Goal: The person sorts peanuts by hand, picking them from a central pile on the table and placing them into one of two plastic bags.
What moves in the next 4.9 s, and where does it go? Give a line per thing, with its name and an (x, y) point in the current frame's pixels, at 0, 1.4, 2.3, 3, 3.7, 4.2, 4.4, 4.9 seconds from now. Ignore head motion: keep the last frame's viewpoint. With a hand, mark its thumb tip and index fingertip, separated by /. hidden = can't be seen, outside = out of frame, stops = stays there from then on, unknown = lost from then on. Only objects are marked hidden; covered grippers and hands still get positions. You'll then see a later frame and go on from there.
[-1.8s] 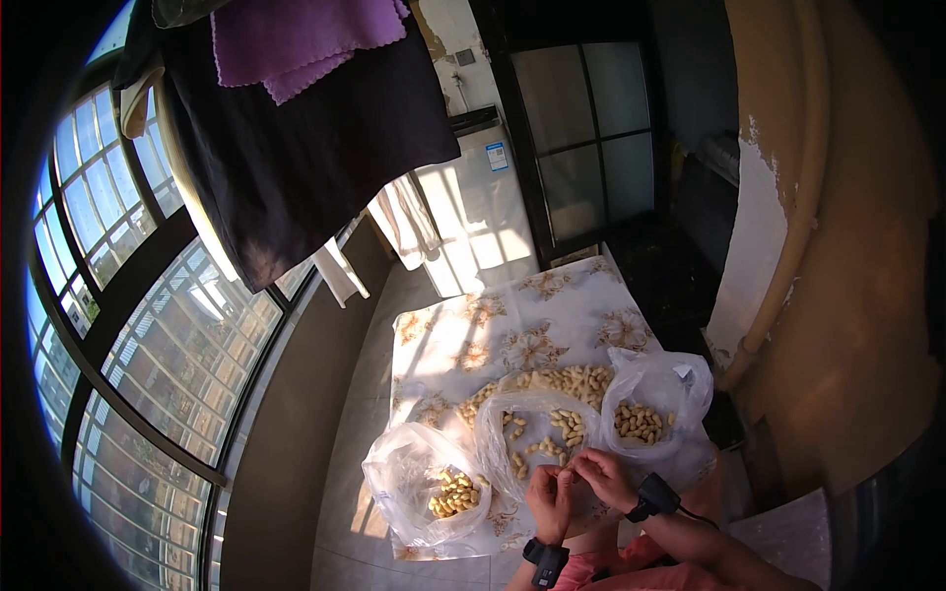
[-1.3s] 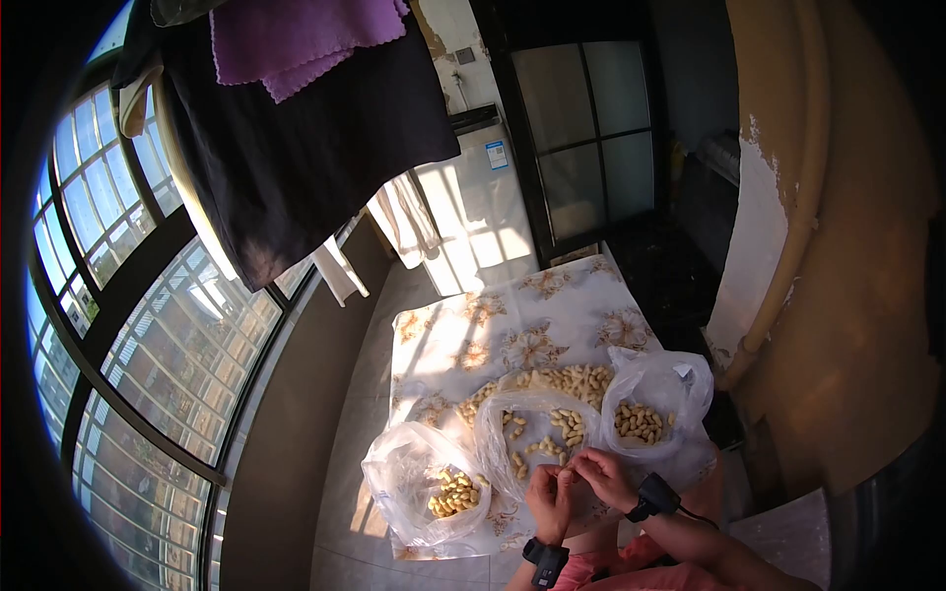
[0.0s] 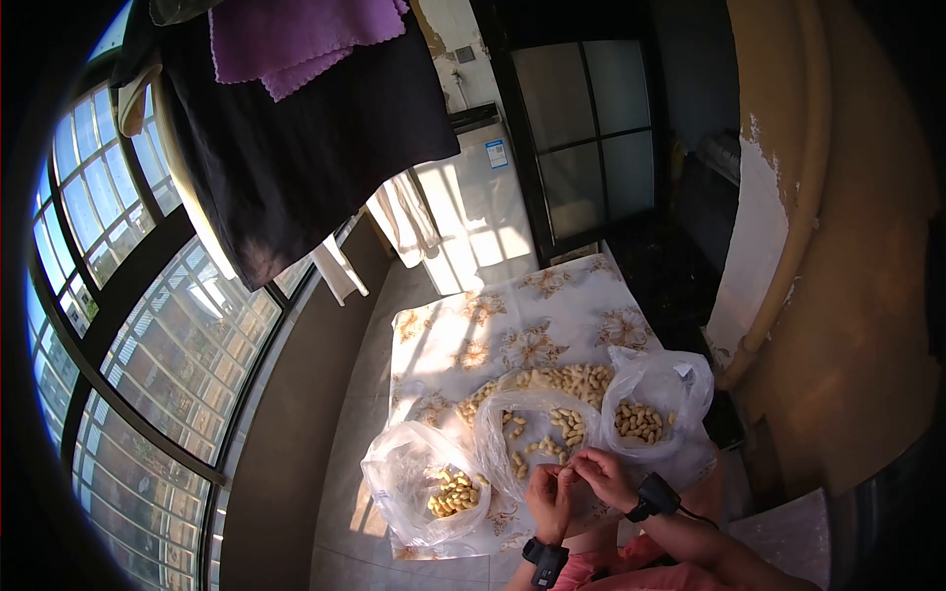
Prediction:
peanut in shell: (568, 467) (567, 466) (529, 481) (455, 487) hidden hidden hidden hidden
peanut in shell: hidden hidden hidden hidden (459, 481) (553, 446) stops
left hand: (568, 468)/(561, 472) (562, 470)/(557, 468) (524, 484)/(521, 480) (457, 490)/(451, 488) (468, 482)/(455, 477) (565, 448)/(548, 440) stops

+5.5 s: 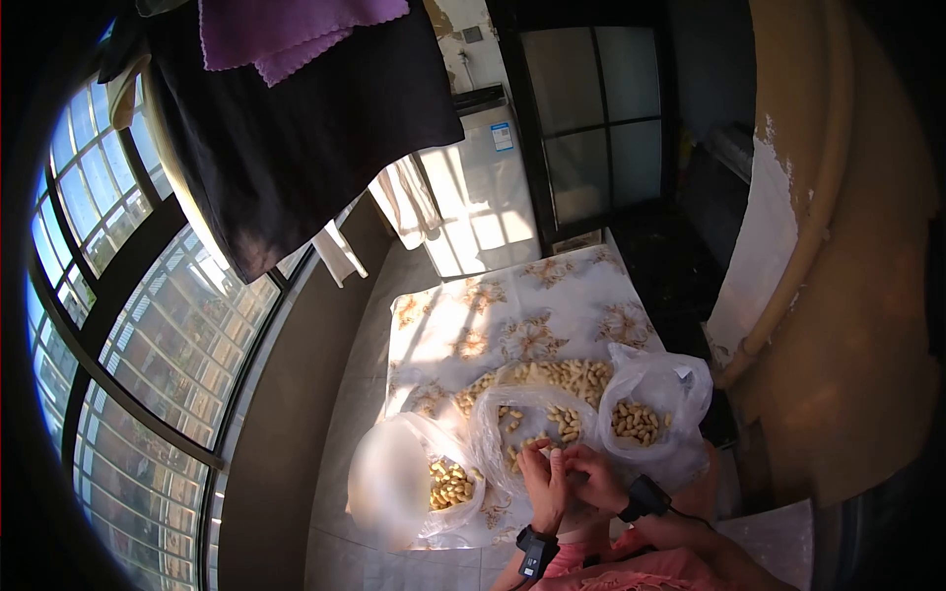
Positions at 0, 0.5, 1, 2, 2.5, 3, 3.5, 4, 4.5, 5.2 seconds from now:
peanut in shell: (550, 448) (560, 461) (558, 465) (550, 472) (555, 471) (556, 471) (556, 471) (555, 470) (556, 470) (544, 467)
left hand: (557, 449)/(547, 443) (558, 468)/(547, 462) (562, 477)/(550, 467) (547, 472)/(547, 473) (558, 474)/(548, 467) (565, 477)/(550, 468) (559, 476)/(550, 466) (560, 474)/(550, 469) (562, 474)/(549, 468) (535, 471)/(537, 471)
right hand: (564, 484)/(561, 472) (570, 461)/(569, 450) (566, 468)/(568, 462) (559, 475)/(556, 465) (563, 470)/(563, 466) (564, 467)/(563, 466) (564, 467)/(563, 466) (562, 468)/(563, 466) (562, 469)/(563, 465) (568, 462)/(563, 465)

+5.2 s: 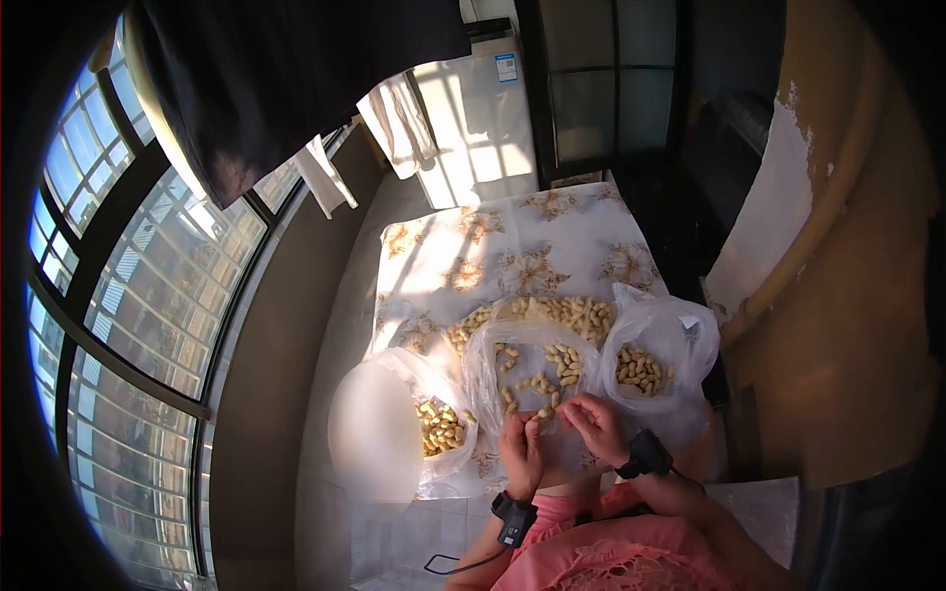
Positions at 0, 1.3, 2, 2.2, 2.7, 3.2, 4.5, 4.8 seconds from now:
peanut in shell: (542, 414) (555, 427) (639, 374) (643, 378) hidden hidden hidden hidden
peanut in shell: hidden hidden hidden hidden hidden (440, 423) (550, 414) (552, 419)
left hand: (533, 417)/(534, 418) (562, 430)/(549, 428) (648, 386)/(640, 372) (647, 388)/(640, 375) (462, 422)/(449, 426) (455, 423)/(429, 414) (548, 424)/(543, 412) (553, 428)/(543, 417)
right hand: (567, 409)/(561, 412) (567, 410)/(561, 414) (638, 482)/(636, 501) (635, 475)/(628, 494) (564, 416)/(560, 414) (562, 419)/(564, 418) stops

